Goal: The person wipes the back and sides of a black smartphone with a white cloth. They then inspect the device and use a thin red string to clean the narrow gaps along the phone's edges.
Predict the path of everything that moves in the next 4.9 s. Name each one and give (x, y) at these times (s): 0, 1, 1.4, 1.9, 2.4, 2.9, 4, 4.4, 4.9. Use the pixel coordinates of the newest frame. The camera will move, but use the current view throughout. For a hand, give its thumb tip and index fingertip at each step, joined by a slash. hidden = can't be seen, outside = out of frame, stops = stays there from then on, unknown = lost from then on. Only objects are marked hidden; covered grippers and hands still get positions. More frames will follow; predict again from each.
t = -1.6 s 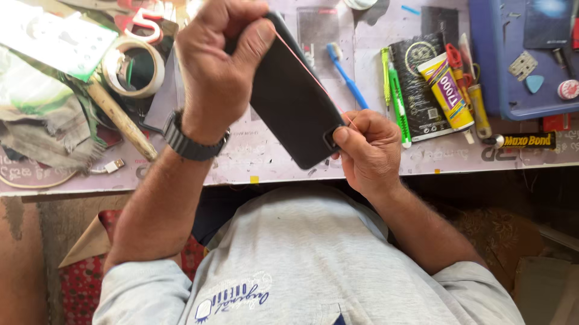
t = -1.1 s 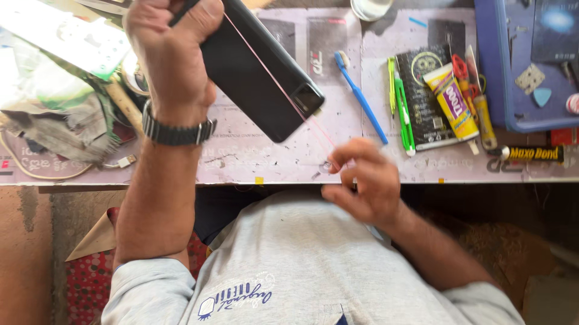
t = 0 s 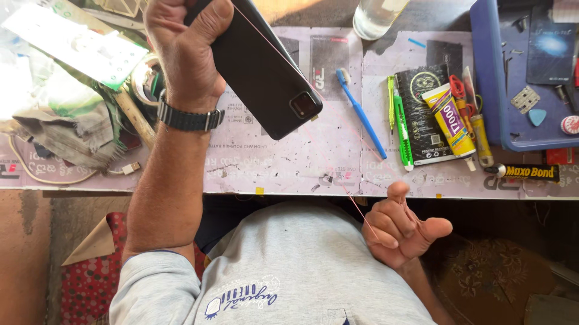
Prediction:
black smartphone: (256, 63) (336, 219) (334, 200) (308, 215) (307, 219) (305, 218) (298, 118) (301, 135) (302, 133)
red rubber band: (303, 81) (339, 197) (347, 176) (324, 197) (322, 211) (317, 218) (302, 111) (308, 128) (307, 120)
left hand: (227, 10)/outside (336, 283)/(347, 270) (318, 289)/(341, 260) (316, 182)/(328, 174) (320, 184)/(338, 176) (326, 195)/(342, 178) (266, 75)/(258, 63) (278, 92)/(278, 79) (279, 92)/(281, 78)
right hand: (450, 223)/(401, 191) (429, 166)/(352, 128) (363, 169)/(359, 115) (338, 195)/(343, 135) (339, 207)/(342, 147) (337, 211)/(336, 165) (373, 155)/(390, 144) (337, 183)/(341, 161) (349, 167)/(343, 160)

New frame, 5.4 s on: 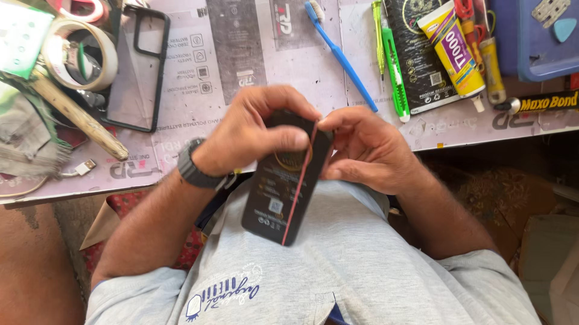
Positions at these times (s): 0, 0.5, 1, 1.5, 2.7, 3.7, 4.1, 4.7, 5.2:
left hand: (303, 135)/(312, 112) (311, 149)/(314, 127) (310, 149)/(313, 128) (307, 144)/(309, 121) (300, 140)/(298, 128) (301, 141)/(301, 129) (298, 140)/(297, 127) (300, 141)/(297, 114) (302, 143)/(299, 110)
right hand: (333, 172)/(322, 123) (335, 165)/(323, 129) (336, 161)/(331, 135) (334, 149)/(329, 123) (326, 161)/(323, 121) (330, 139)/(321, 125) (332, 139)/(326, 125) (328, 141)/(313, 124) (341, 124)/(325, 125)

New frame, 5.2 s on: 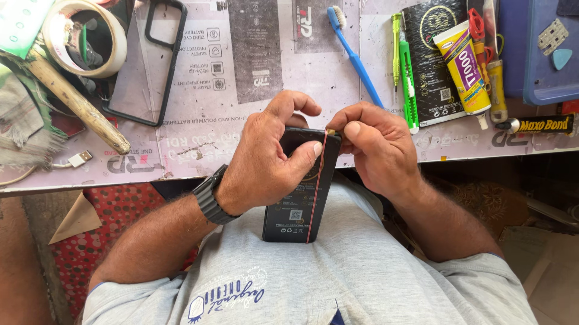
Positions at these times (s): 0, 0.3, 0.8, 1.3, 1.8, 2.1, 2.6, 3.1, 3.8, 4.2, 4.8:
black smartphone: (299, 186) (300, 186) (302, 186) (303, 189) (304, 184) (304, 183) (305, 175) (280, 96) (323, 115) (291, 98) (305, 66)
red rubber band: (318, 188) (318, 188) (321, 189) (321, 191) (327, 187) (326, 187) (327, 176) (308, 93) (322, 104) (268, 91) (282, 59)
left hand: (315, 145)/(315, 112) (314, 144)/(313, 109) (318, 146)/(324, 114) (318, 146)/(319, 114) (320, 146)/(324, 125) (317, 144)/(318, 118) (311, 129)/(306, 103) (268, 28)/(251, 1) (298, 125)/(307, 90) (297, 89)/(303, 65) (318, 55)/outside
right hand: (352, 129)/(337, 129) (341, 126)/(331, 124) (338, 128)/(331, 121) (339, 170)/(329, 132) (349, 162)/(348, 134) (352, 159)/(342, 126) (343, 147)/(329, 130) (318, 164)/(305, 148) (353, 125)/(359, 113) (560, 11)/(563, 8) outside/(534, 4)

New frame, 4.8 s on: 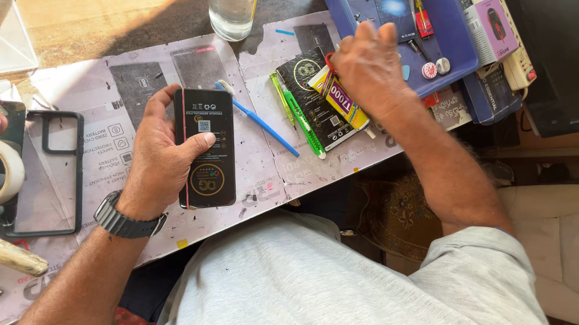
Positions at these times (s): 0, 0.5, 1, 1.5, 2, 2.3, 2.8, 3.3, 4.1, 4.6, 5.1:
black smartphone: (205, 147) (208, 139) (209, 137) (194, 138) (196, 138) (192, 138) (201, 145) (216, 157) (218, 178) stops
red rubber band: (185, 147) (187, 135) (198, 97) (177, 94) (174, 95) (172, 95) (187, 106) (192, 158) (203, 212) stops
red rubber band: hidden (339, 74) (238, 129) (212, 125) (207, 130) (212, 123) (223, 137) (237, 118) (229, 150) (234, 144) (231, 144)
red rubber band: hidden (339, 74) (249, 130) (278, 108) (275, 108) (273, 107) stops
left hand: (211, 137)/(181, 85) (215, 134)/(219, 123) (238, 141)/(224, 122) (208, 126)/(209, 126) (208, 122)/(210, 119) (204, 123)/(205, 116) (213, 133)/(212, 121) (215, 139)/(193, 106) (230, 166)/(235, 129) (230, 157)/(233, 125) (228, 160)/(226, 132)
right hand: (349, 61)/(346, 65) (347, 73)/(346, 66) (257, 128)/(251, 129) (280, 114)/(281, 106) (239, 118)/(230, 107) (221, 151)/(226, 115) (221, 135)/(220, 148) (222, 131)/(220, 119) (224, 153)/(222, 135) (235, 161)/(221, 143) (227, 169)/(212, 137)

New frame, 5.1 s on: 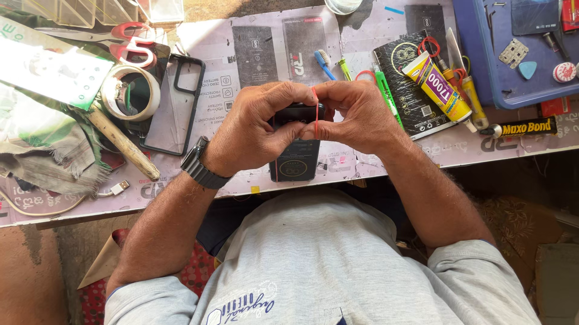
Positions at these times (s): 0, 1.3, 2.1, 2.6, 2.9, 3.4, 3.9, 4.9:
black smartphone: (296, 140) (247, 63) (250, 62) (243, 42) (241, 39) (329, 197) (267, 147) (244, 86)
red rubber band: (276, 168) (236, 92) (237, 87) (235, 75) (239, 82) (301, 161) (280, 140) (243, 104)
red rubber band: (317, 113) (273, 91) (289, 88) (306, 79) (330, 104) (336, 187) (329, 146) (332, 120)
left hand: (309, 128)/(316, 100) (230, 16)/outside (225, 9)/(215, 1) outside outside (332, 252)/(350, 253) (237, 168)/(204, 143) (187, 69)/(134, 32)
right hand: (305, 137)/(299, 103) (322, 206)/(330, 192) (361, 233)/(365, 217) (436, 193)/(395, 174) (450, 179)/(382, 125) (400, 138)/(329, 112) (409, 149)/(347, 109) (447, 167)/(375, 121)

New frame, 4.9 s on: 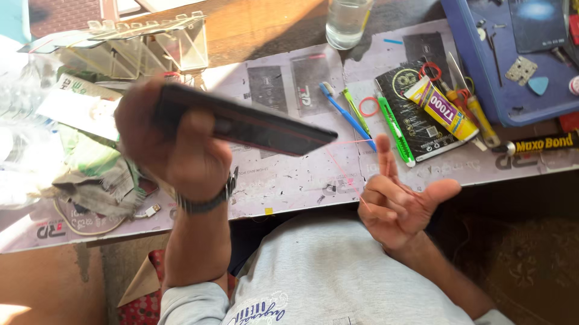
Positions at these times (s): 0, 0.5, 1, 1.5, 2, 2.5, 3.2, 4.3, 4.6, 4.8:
black smartphone: (244, 120) (322, 221) (300, 208) (292, 230) (279, 218) (268, 185) (269, 155) (259, 131) (247, 115) (240, 108)
red rubber band: (244, 135) (298, 198) (279, 210) (273, 246) (270, 241) (263, 214) (263, 190) (250, 158) (241, 140) (236, 132)
red rubber band: (330, 144) (338, 212) (316, 196) (306, 235) (293, 208) (283, 181) (282, 153) (265, 141) (260, 121) (261, 128)
left hand: (197, 111)/(154, 86) (324, 274)/(342, 282) (293, 181)/(284, 144) (313, 196)/(318, 182) (277, 182)/(271, 168) (245, 142)/(237, 130) (231, 111)/(220, 102) (228, 80)/(226, 73) (216, 66)/(213, 64) (204, 63)/(204, 63)
right hand: (461, 186)/(382, 142) (374, 162)/(331, 127) (324, 185)/(319, 124) (317, 215)/(300, 164) (317, 262)/(296, 222) (317, 230)/(313, 196) (325, 202)/(350, 181) (313, 247)/(343, 241) (326, 227)/(326, 204) (338, 238)/(341, 224)

